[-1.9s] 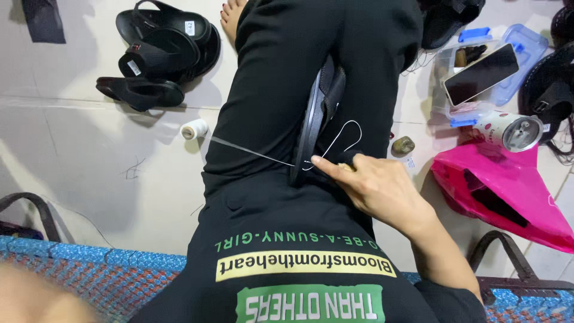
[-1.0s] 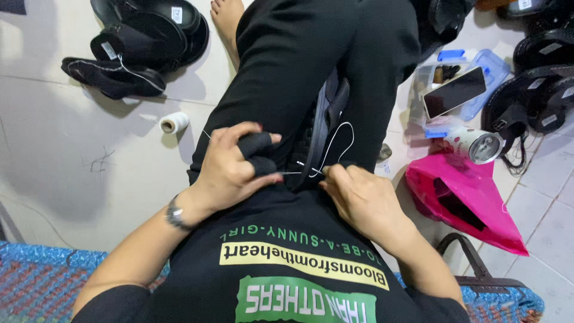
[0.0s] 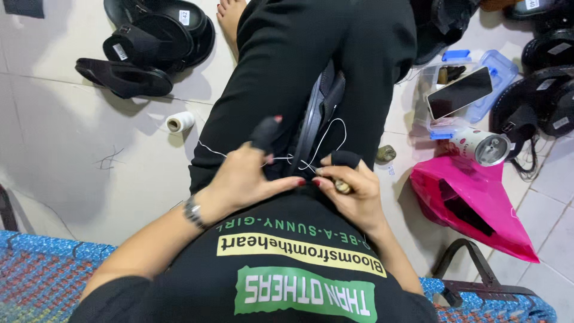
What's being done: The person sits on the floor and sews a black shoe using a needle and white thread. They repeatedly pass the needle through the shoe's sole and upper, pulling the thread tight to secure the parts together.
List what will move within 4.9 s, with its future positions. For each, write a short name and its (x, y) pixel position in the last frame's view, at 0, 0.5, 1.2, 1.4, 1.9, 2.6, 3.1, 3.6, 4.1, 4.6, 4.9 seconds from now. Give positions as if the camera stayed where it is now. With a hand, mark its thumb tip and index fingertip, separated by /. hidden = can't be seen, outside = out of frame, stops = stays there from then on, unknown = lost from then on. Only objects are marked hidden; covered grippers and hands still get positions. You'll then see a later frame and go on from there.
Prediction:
black slide sandal: (318, 115) (320, 115) (318, 120) (318, 120) (318, 120) (322, 101) (318, 82) (314, 94) (315, 105) (328, 102) (328, 102)
wooden-handled sewing awl: (339, 184) (333, 187) (466, 183) (341, 196) (365, 158) (368, 146) (330, 142) (326, 147) (422, 158) (391, 169) (380, 172)
white thread: (303, 164) (309, 169) (304, 175) (303, 178) (303, 171) (321, 171) (321, 171) (321, 171) (296, 186) (306, 180) (308, 177)
left hand: (297, 189)/(274, 148) (304, 193)/(295, 149) (204, 136)/(213, 119) (267, 191)/(268, 174) (258, 207)/(227, 210) (314, 164)/(306, 112) (303, 163)/(318, 138) (293, 168)/(299, 127) (288, 197)/(279, 178) (141, 112)/(114, 49) (292, 193)/(310, 115)
right hand: (316, 189)/(318, 176) (337, 195)/(338, 188) (465, 190)/(469, 191) (324, 200)/(321, 182) (355, 139)/(357, 148) (346, 129)/(353, 118) (316, 144)/(320, 112) (330, 144)/(333, 123) (407, 154)/(419, 141) (389, 168)/(390, 170) (361, 199)/(353, 171)

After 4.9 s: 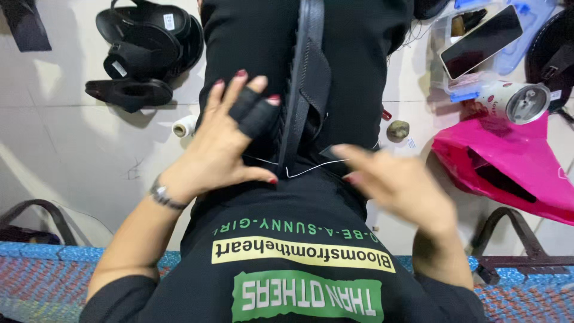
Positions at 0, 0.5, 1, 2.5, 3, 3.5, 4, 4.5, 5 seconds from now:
black slide sandal: (305, 85) (308, 85) (299, 84) (302, 83) (297, 79) (297, 79) (293, 77) (294, 77) (303, 76)
wooden-handled sewing awl: (390, 148) (324, 169) (330, 164) (317, 159) (307, 155) (302, 156) (380, 169) (327, 160) (324, 160)
white thread: (291, 175) (291, 175) (291, 175) (291, 175) (290, 154) (284, 154) (282, 158) stops
left hand: (276, 187)/(276, 104) (281, 186)/(283, 111) (283, 186)/(269, 114) (285, 176)/(284, 116) (265, 161)/(259, 150) (257, 159)/(262, 139) (287, 178)/(249, 113) (275, 184)/(259, 104) (284, 186)/(283, 115)
right hand: (355, 184)/(340, 155) (316, 182)/(296, 165) (310, 181)/(310, 138) (316, 176)/(296, 156) (313, 166)/(311, 157) (312, 171)/(308, 155) (375, 194)/(369, 159) (324, 176)/(300, 155) (325, 175)/(295, 158)

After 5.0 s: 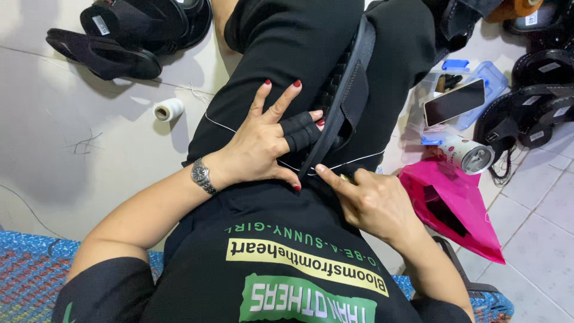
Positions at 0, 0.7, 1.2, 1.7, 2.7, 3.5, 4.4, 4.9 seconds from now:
wooden-handled sewing awl: (344, 179) (329, 164) (342, 178) (355, 193) (378, 189) (350, 185) (325, 173) (347, 196)
white thread: (312, 173) (320, 164) (306, 158) (308, 168) (334, 175) (314, 179) (316, 171) (315, 174)
left hand: (301, 197)/(319, 130) (278, 191)/(276, 177) (309, 188)/(279, 175) (305, 195)/(298, 140) (320, 196)/(303, 177) (289, 188)/(303, 107) (286, 198)/(299, 190) (309, 190)/(301, 159)
right hand: (341, 193)/(319, 172) (333, 186)/(338, 170) (329, 177)/(322, 165) (336, 195)/(337, 186) (361, 199)/(357, 192) (341, 197)/(327, 175) (332, 187)/(333, 173) (369, 220)/(343, 195)

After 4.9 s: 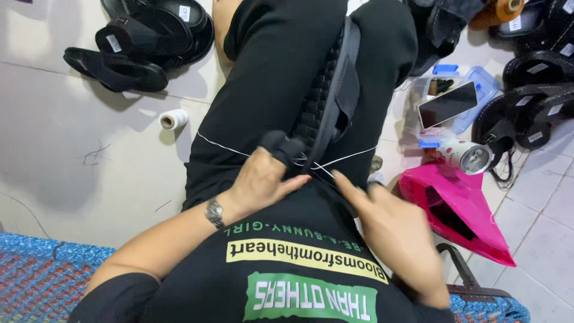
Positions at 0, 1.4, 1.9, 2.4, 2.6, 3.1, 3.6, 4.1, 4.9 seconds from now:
black slide sandal: (334, 97) (333, 102) (333, 102) (333, 102) (333, 102) (326, 111) (334, 109) (338, 110) (338, 111)
wooden-handled sewing awl: (345, 186) (387, 188) (354, 182) (365, 148) (379, 156) (372, 147) (344, 170) (348, 180) (341, 188)
left hand: (309, 182)/(301, 151) (267, 152)/(267, 135) (281, 181)/(282, 169) (269, 196)/(239, 199) (267, 189)/(234, 190) (295, 193)/(268, 173) (277, 171)/(289, 91) (308, 194)/(326, 125) (310, 191)/(328, 126)
right hand: (367, 209)/(341, 185) (388, 181)/(396, 171) (336, 188)/(343, 160) (342, 143)/(345, 149) (351, 144)/(352, 146) (359, 139)/(361, 142) (331, 185)/(319, 161) (345, 195)/(325, 169) (363, 217)/(342, 184)

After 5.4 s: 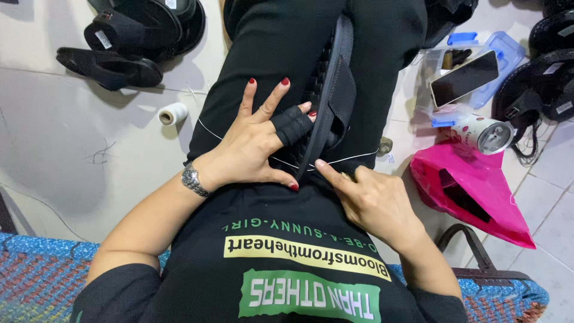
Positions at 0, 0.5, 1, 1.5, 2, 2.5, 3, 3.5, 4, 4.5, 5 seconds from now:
black slide sandal: (328, 99) (331, 100) (334, 95) (329, 92) (333, 95) (339, 95) (332, 100) (325, 98) stops
wooden-handled sewing awl: (343, 177) (333, 177) (326, 163) (344, 173) (364, 183) (372, 176) (377, 187) (375, 182) (370, 149) (430, 136) (346, 165)
white thread: (310, 169) (310, 169) (313, 162) (307, 158) (317, 166) (337, 165) (323, 168) (316, 165) (306, 162) (304, 160) (303, 158)
left hand: (299, 195)/(311, 119) (296, 198)/(310, 120) (276, 193)/(283, 183) (312, 185)/(285, 166) (314, 190)/(297, 144) (320, 192)/(300, 175) (296, 175)/(284, 155) (277, 168)/(257, 163) (267, 200)/(241, 200) unknown
right hand: (338, 191)/(320, 168) (333, 191)/(314, 172) (331, 186)/(333, 168) (341, 186)/(323, 167) (336, 185)/(339, 176) (374, 179)/(364, 172) (392, 172)/(390, 166) (371, 184)/(374, 152) (359, 134)/(359, 141) (419, 142)/(428, 129) (343, 183)/(323, 160)

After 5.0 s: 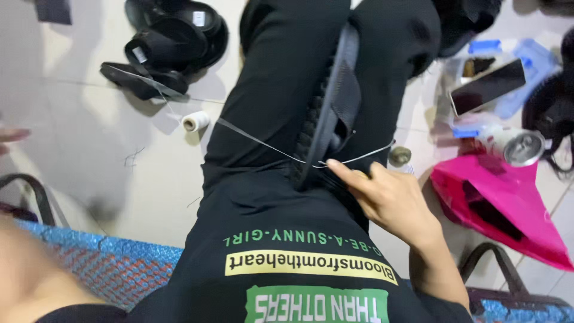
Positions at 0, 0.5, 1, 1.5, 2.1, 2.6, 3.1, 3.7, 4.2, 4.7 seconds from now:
black slide sandal: (329, 108) (345, 105) (344, 104) (344, 107) (339, 104) (349, 105) (337, 110) (337, 110) (337, 110) (344, 109)
wooden-handled sewing awl: (357, 174) (361, 172) (329, 170) (326, 171) (368, 191) (371, 197) outside (401, 174) (472, 132) (365, 171)
white thread: (316, 165) (315, 166) (315, 166) (313, 162) (314, 160) (333, 171) (316, 165) (325, 171) (313, 164) (327, 165)
left hand: (66, 104)/(48, 95) (308, 192)/(329, 115) (306, 179)/(291, 144) (305, 180)/(305, 164) (298, 182)/(278, 129) (326, 194)/(322, 130) (180, 101)/(177, 86) (294, 175)/(306, 147) (192, 137)/(181, 146) (311, 192)/(333, 116)
right hand: (353, 192)/(335, 168) (353, 190)/(334, 163) (334, 185)/(332, 163) (339, 181)/(332, 169) (342, 200)/(362, 171) (367, 202)/(356, 195) outside/(573, 203) (394, 176)/(381, 180) (423, 150)/(444, 123) (355, 188)/(338, 162)

